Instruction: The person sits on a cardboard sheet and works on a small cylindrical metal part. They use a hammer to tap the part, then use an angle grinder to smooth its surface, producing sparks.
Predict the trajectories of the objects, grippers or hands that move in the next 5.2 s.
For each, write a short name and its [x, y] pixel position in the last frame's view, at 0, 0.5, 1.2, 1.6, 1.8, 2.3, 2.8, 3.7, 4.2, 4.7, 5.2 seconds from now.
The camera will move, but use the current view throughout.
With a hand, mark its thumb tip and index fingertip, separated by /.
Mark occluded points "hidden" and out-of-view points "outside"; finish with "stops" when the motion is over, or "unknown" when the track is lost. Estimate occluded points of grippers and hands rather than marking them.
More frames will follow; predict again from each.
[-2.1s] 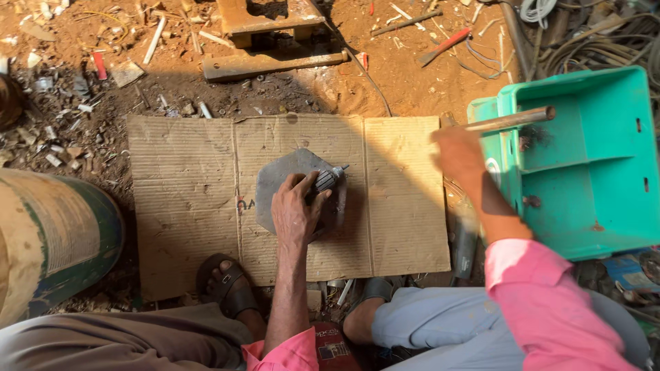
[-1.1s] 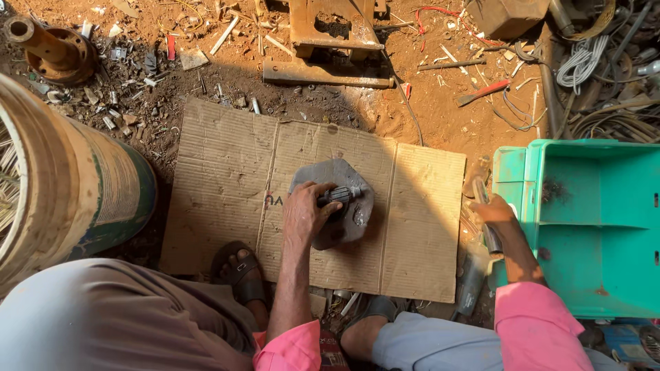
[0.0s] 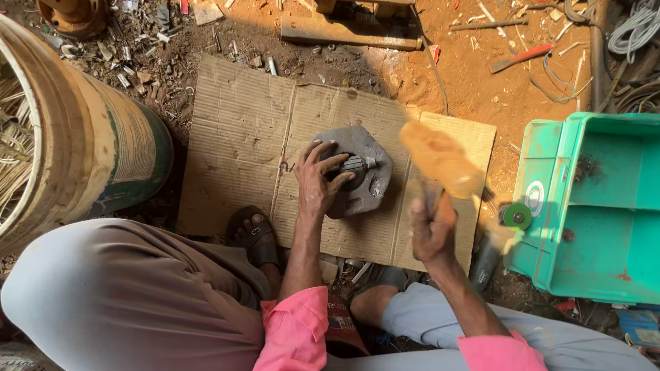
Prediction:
metal-handled hammer: [435, 191] [445, 186] [395, 186] [408, 186] [394, 187] [397, 186] [402, 186] [423, 174] [390, 173] [394, 174] [402, 170]
right hand: [413, 204]/[414, 195] [429, 199]/[423, 189] [391, 191]/[398, 201] [401, 195]/[404, 205] [388, 191]/[399, 205] [394, 193]/[397, 207] [398, 190]/[400, 204] [424, 177]/[419, 198] [386, 179]/[388, 190] [393, 178]/[394, 190] [400, 179]/[400, 191]

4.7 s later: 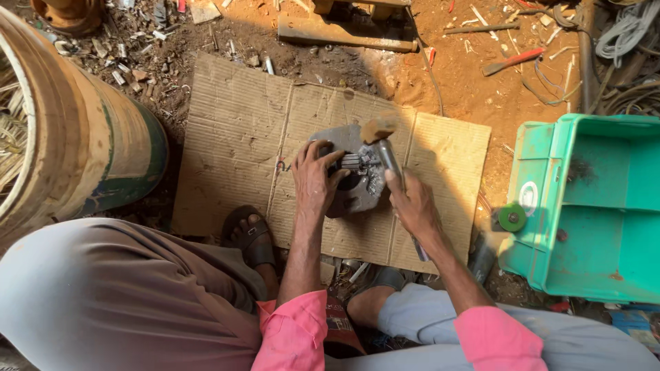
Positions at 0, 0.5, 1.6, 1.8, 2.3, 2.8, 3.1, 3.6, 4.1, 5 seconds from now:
metal-handled hammer: [393, 171] [402, 167] [392, 183] [397, 183] [405, 175] [402, 173] [390, 177] [384, 164] [389, 164] [388, 156]
right hand: [392, 176]/[393, 187] [399, 176]/[399, 188] [391, 186]/[392, 197] [392, 183]/[395, 199] [403, 173]/[404, 198] [397, 179]/[397, 197] [380, 175]/[388, 189] [377, 174]/[384, 185] [389, 173]/[394, 190] [385, 169]/[388, 183]

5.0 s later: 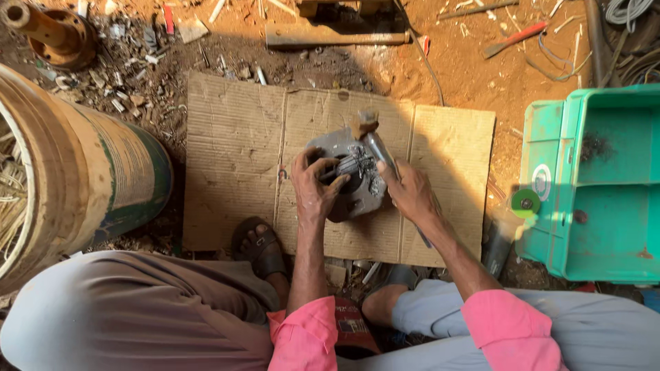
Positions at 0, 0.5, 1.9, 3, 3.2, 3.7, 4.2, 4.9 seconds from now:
metal-handled hammer: [384, 160] [379, 163] [448, 179] [473, 205] [454, 214] stops
small cylindrical motor armature: [346, 165] [347, 166] [330, 168] [333, 170] [333, 170] [366, 177] [392, 157] [392, 153]
left hand: [349, 185]/[336, 166] [349, 184]/[337, 166] [328, 176]/[318, 159] [337, 183]/[321, 165] [339, 182]/[320, 170] [352, 188]/[358, 182] [309, 164]/[318, 176] [306, 167]/[304, 169]
right hand: [382, 172]/[389, 185] [382, 174]/[389, 189] [413, 172]/[424, 196] [452, 214]/[464, 205] [421, 195]/[423, 193] [368, 194]/[371, 192] [403, 169]/[406, 169] [410, 173]/[414, 172]

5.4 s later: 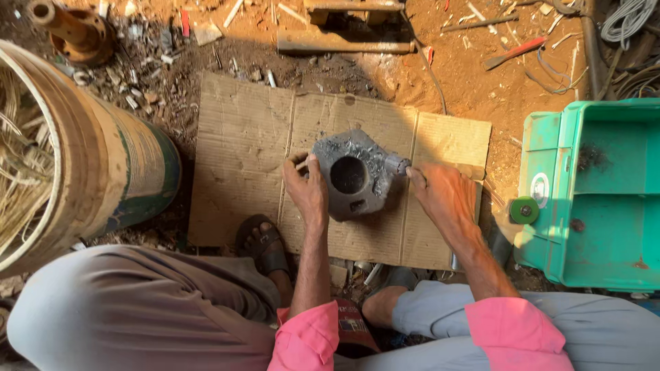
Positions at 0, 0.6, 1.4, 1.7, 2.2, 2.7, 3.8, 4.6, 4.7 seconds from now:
small cylindrical motor armature: [395, 165] [387, 171] [365, 180] [362, 159] [369, 154] [291, 165] [259, 156] [373, 147] [380, 146]
left hand: [312, 157]/[305, 157] [373, 180]/[371, 185] [355, 166]/[360, 165] [332, 160]/[344, 157] [340, 161]/[357, 173] [281, 151]/[292, 162] [249, 144]/[251, 154] [342, 152]/[352, 165] [329, 152]/[331, 160]
right hand: [410, 176]/[414, 174] [399, 186]/[396, 192] [378, 194]/[377, 193] [383, 170]/[383, 175] [381, 166]/[385, 166] [376, 170]/[398, 146] [295, 203]/[289, 177] [379, 158]/[388, 160] [387, 163]/[398, 159]

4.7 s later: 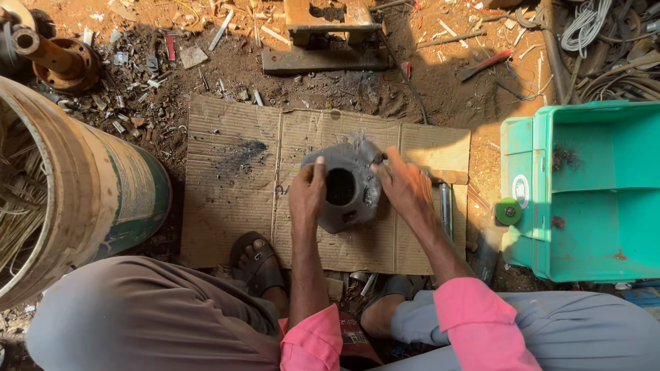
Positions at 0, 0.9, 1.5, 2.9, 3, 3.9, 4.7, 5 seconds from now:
small cylindrical motor armature: [369, 154] [368, 187] [366, 198] [372, 195] [369, 195] [376, 189] [395, 209] [383, 221]
left hand: [320, 162]/[322, 169] [358, 180]/[363, 194] [351, 180]/[350, 172] [329, 160]/[320, 146] [328, 161]/[318, 148] [335, 168]/[326, 156] [337, 173]/[327, 161] [337, 174]/[328, 162]
right hand: [377, 170]/[387, 165] [378, 186]/[374, 197] [385, 199]/[374, 217] [359, 203]/[368, 181] [355, 207]/[365, 184] [378, 191]/[369, 198] [397, 224]/[405, 205] [385, 225]/[400, 216]

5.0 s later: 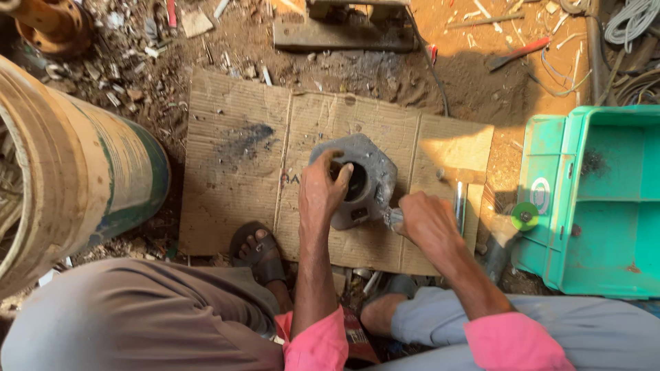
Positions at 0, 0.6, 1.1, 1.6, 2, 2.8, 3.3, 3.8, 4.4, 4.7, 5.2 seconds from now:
small cylindrical motor armature: [396, 218] [393, 221] [393, 218] [393, 208] [410, 194] [413, 184] [406, 182] [403, 167] [407, 149] [396, 156] [410, 154]
left hand: [352, 165]/[342, 151] [349, 164]/[339, 150] [351, 163]/[340, 150] [351, 163]/[340, 149] [373, 167]/[370, 152] [398, 187]/[392, 177] [384, 178]/[389, 168] [379, 165]/[386, 162] [331, 149]/[332, 142] stops
right hand: [397, 223]/[415, 214] [401, 217]/[408, 217] [394, 228]/[410, 221] [400, 221]/[411, 212] [410, 216]/[404, 180] [412, 207]/[415, 170] [427, 212]/[423, 171] [389, 179]/[405, 150] [396, 156]/[412, 142] [381, 160]/[399, 144] [398, 161]/[418, 147]

